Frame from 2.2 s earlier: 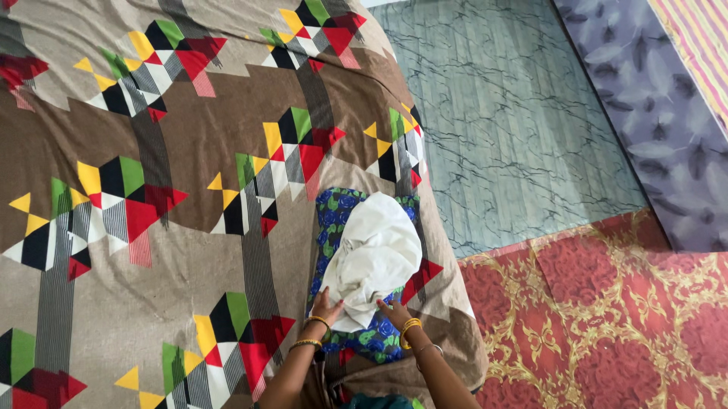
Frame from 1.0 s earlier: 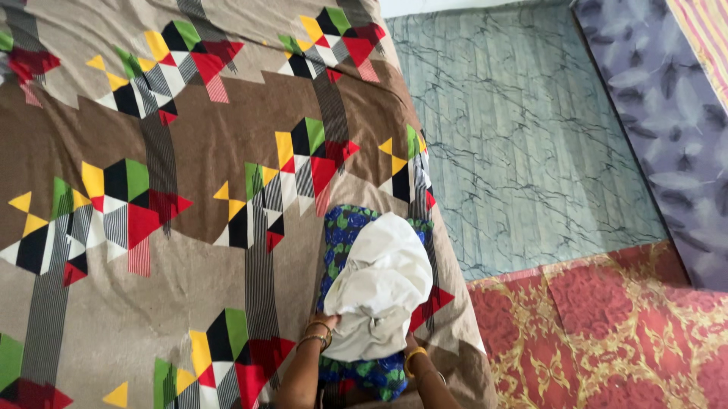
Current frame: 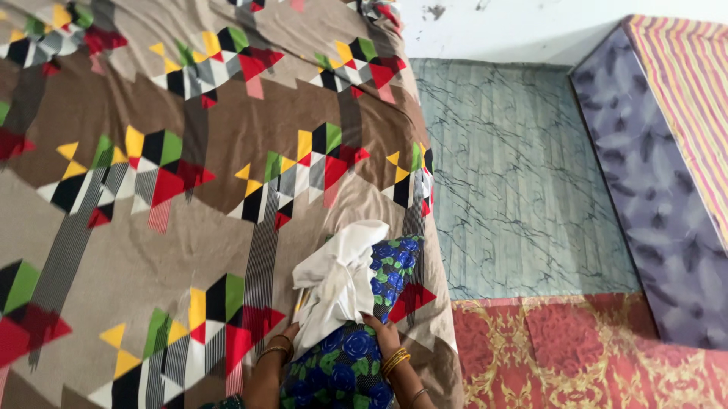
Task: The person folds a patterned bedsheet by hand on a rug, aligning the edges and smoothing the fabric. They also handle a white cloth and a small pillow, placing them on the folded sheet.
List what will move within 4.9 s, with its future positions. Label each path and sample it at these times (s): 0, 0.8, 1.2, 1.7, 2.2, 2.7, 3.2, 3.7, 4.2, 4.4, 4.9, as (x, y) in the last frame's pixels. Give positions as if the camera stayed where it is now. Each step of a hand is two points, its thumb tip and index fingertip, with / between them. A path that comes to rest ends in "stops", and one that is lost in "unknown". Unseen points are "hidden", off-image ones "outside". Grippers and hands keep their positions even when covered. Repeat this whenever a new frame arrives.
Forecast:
white cloth: (339, 282) (305, 307) (276, 328) (190, 344) (61, 351) (91, 375) stops
blue floral pillow: (358, 327) (353, 335) (315, 351) (223, 364) (94, 352) (142, 399) stops
brown geometric patterned bedsheet: (222, 204) (222, 204) (222, 204) (222, 204) (222, 204) (222, 204) (185, 312) (233, 340) (268, 345) (272, 347) (277, 348)
left hand: (305, 310)/(304, 315) (279, 359)/(271, 342) (239, 387)/(224, 377) outside (73, 400)/(62, 384) outside/(186, 386) outside/(237, 406) outside outside outside outside
right hand: (367, 319)/(364, 319) (372, 345)/(366, 342) (332, 369)/(328, 364) (233, 389)/(232, 380) (139, 379)/(142, 356) outside/(230, 399) outside outside outside outside/(305, 408) outside/(307, 408)

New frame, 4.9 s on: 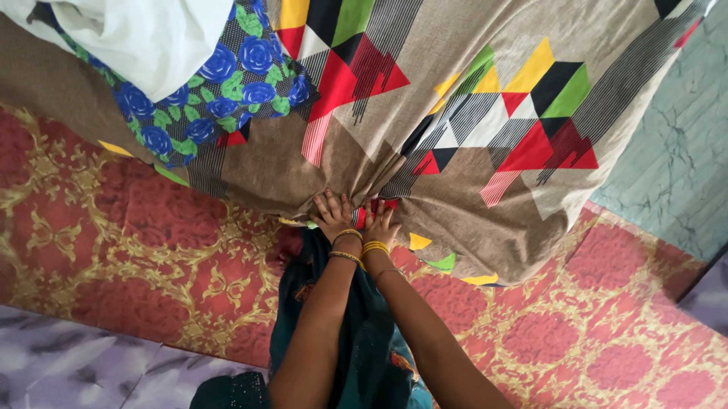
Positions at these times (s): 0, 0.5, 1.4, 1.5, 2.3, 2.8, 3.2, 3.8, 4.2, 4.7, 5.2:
brown geometric patterned bedsheet: (364, 119) (364, 131) (354, 179) (363, 181) (398, 197) (403, 190) (408, 195) (417, 198) (422, 194) (435, 197) (448, 203)
left hand: (351, 231)/(343, 193) (348, 219)/(344, 191) (348, 246)/(354, 234) (350, 252)/(354, 243) (384, 269)/(381, 254) (391, 245)/(392, 235) (398, 247)/(400, 243) (408, 243)/(413, 236) (422, 250)/(425, 240) (427, 250)/(438, 242) (430, 255)/(444, 243)
right hand: (368, 222)/(369, 198) (363, 222)/(370, 196) (375, 232)/(373, 221) (379, 242)/(380, 234) (422, 236)/(436, 233) (431, 239)/(432, 246) (438, 249)/(445, 256) (464, 265)/(472, 269) (451, 246)/(464, 243) (468, 257)/(470, 261) (491, 279)/(491, 280)

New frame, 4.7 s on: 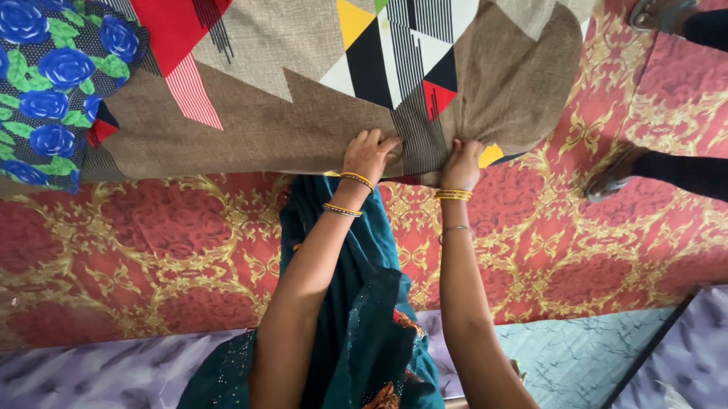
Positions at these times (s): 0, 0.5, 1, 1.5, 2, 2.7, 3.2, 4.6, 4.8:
brown geometric patterned bedsheet: (313, 85) (317, 87) (322, 84) (336, 73) (336, 50) (321, 28) outside outside outside
left hand: (391, 156)/(400, 140) (396, 161)/(407, 139) (435, 163)/(439, 155) (451, 154)/(453, 149) (453, 167)/(464, 115) (448, 165)/(460, 119) (464, 162)/(472, 122) (458, 152)/(483, 116) (456, 152)/(481, 117)
right hand: (457, 141)/(463, 145) (501, 154)/(503, 155) (502, 149)/(508, 147) (469, 126)/(478, 132) (500, 120)/(503, 129) (498, 122)/(501, 132) (506, 123)/(510, 129) (595, 145)/(602, 150) (547, 132)/(551, 136)

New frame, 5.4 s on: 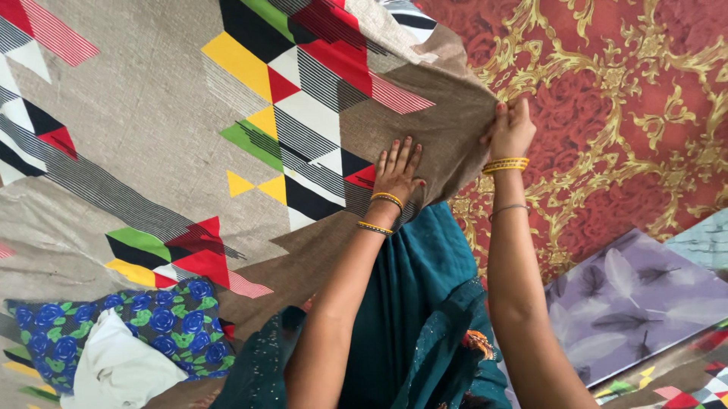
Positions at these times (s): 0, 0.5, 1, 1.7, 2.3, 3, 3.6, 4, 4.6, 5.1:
brown geometric patterned bedsheet: (227, 165) (228, 168) (229, 154) (238, 151) (251, 138) (248, 146) (268, 178) (281, 191) (288, 203) (290, 201)
left hand: (424, 183)/(419, 145) (427, 185)/(426, 145) (436, 156)/(451, 130) (442, 149)/(462, 116) (439, 147)/(460, 112) (450, 134)/(469, 101) (455, 134)/(457, 107) (469, 121)/(459, 99) (478, 127)/(470, 107) (465, 137)/(462, 104)
right hand: (503, 103)/(504, 110) (510, 117)/(508, 126) (460, 142)/(478, 129) (475, 148)/(462, 152) (525, 149)/(533, 133) (477, 111)/(474, 109) (434, 77)/(439, 75) (429, 72)/(432, 75) (377, 79)/(390, 22) (373, 70)/(384, 20)

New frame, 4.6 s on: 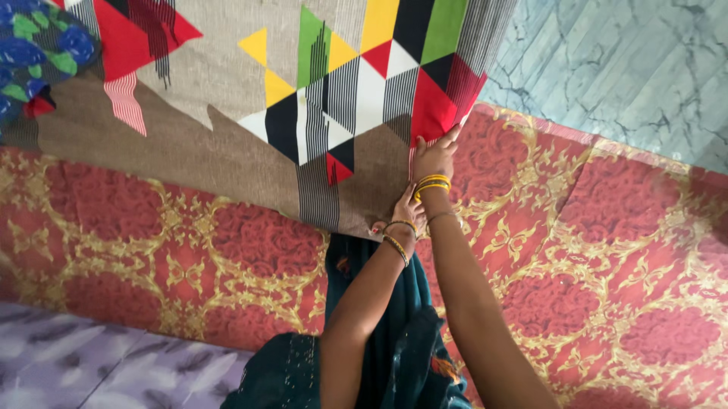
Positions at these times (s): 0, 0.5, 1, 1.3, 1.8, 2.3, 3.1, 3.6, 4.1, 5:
brown geometric patterned bedsheet: (262, 108) (266, 110) (266, 106) (288, 100) (331, 115) (328, 100) (327, 104) (325, 92) (321, 79) (317, 92)
left hand: (418, 233)/(426, 217) (408, 229)/(428, 211) (422, 224)/(430, 211) (393, 236)/(431, 214) (373, 236)/(440, 203) (381, 243)/(436, 209) (420, 222)/(438, 196) (444, 130)/(439, 111) (456, 118)/(443, 105) (476, 69)/(464, 19)
right hand: (419, 138)/(464, 127) (424, 131)/(461, 121) (423, 132)/(457, 122) (420, 137)/(453, 124) (422, 136)/(453, 127) (421, 132)/(438, 131) (448, 135)/(453, 127) (498, 30)/(500, 45) (549, 70)/(532, 86) (506, 64)/(506, 55)

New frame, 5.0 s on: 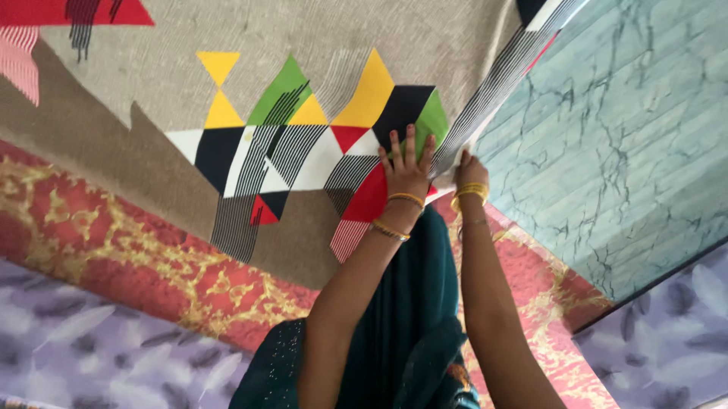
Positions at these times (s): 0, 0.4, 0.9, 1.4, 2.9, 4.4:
brown geometric patterned bedsheet: (273, 119) (267, 106) (285, 47) (309, 38) (334, 2) outside
left hand: (428, 171)/(431, 132) (420, 182)/(431, 138) (423, 170)/(426, 141) (447, 169)/(425, 136) (536, 29)/outside (547, 28)/outside
right hand: (460, 159)/(464, 149) (517, 102)/(510, 104) (505, 74)/(497, 83) (517, 92)/(519, 99) (576, 5)/(564, 19) outside

